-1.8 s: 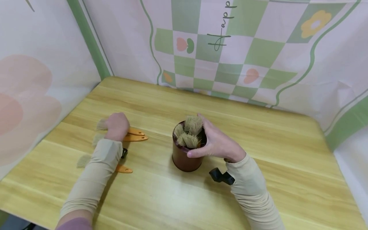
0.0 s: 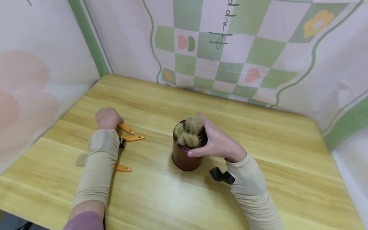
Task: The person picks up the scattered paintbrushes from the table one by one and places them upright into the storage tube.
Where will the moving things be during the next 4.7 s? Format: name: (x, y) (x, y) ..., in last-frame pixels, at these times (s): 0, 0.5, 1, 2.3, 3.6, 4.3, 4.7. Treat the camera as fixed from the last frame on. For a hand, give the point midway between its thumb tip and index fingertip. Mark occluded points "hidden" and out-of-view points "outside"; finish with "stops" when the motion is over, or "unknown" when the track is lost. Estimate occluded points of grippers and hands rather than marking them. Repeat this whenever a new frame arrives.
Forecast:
orange-handled paintbrush: (117, 123) (117, 122) (118, 121) (124, 109) (164, 101) (160, 94) (161, 91)
left hand: (125, 122) (126, 121) (126, 118) (131, 116) (174, 110) (173, 101) (177, 98)

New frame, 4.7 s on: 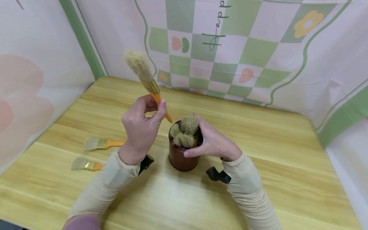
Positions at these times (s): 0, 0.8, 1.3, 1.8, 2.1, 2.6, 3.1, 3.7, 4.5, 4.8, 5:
orange-handled paintbrush: (154, 93) (191, 111) (195, 117) (193, 125) (191, 125) (191, 125) (191, 125) hidden hidden hidden hidden
orange-handled paintbrush: (110, 144) (110, 144) (110, 144) (110, 144) (110, 144) (110, 144) (113, 144) (116, 143) (119, 137) (116, 129) (113, 128)
left hand: (169, 100) (202, 117) (203, 120) (201, 116) (171, 109) (121, 137) (119, 139) (125, 143) (126, 139) (123, 134) (120, 132)
right hand: (196, 131) (192, 136) (189, 141) (190, 136) (192, 135) stops

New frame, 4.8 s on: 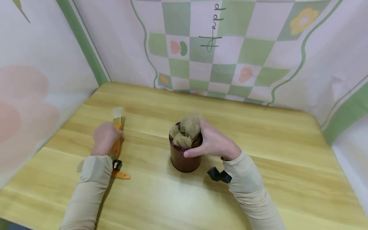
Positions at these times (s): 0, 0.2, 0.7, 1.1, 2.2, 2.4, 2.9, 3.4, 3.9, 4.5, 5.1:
orange-handled paintbrush: (118, 132) (115, 131) (113, 125) (118, 120) (133, 109) (131, 106) (131, 103) (138, 100) (143, 101) (148, 100) (147, 97)
left hand: (126, 136) (123, 135) (120, 129) (125, 126) (144, 116) (143, 113) (142, 109) (151, 107) (155, 107) (159, 106) (160, 103)

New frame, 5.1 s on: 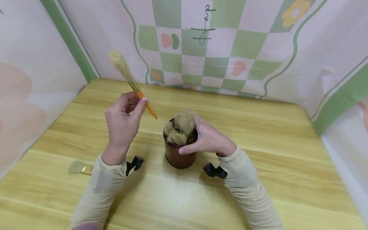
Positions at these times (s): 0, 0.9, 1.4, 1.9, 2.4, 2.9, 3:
orange-handled paintbrush: (137, 91) (158, 98) (168, 103) (180, 113) (178, 114) (178, 116) (178, 119)
left hand: (152, 98) (173, 105) (181, 110) (187, 121) (181, 104) (179, 102) (178, 105)

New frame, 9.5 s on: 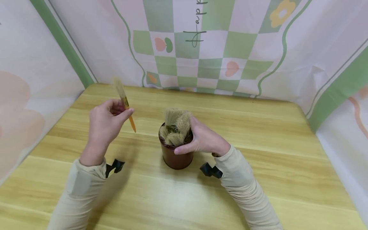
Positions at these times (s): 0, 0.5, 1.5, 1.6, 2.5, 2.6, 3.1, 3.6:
orange-handled paintbrush: (127, 107) (130, 99) (148, 101) (152, 102) (173, 122) stops
left hand: (137, 108) (145, 104) (160, 107) (163, 106) (174, 110) (168, 109) (161, 114) (149, 114)
right hand: (182, 132) (184, 132) (182, 131) (183, 130) (183, 130) (183, 130) (183, 129) (189, 128)

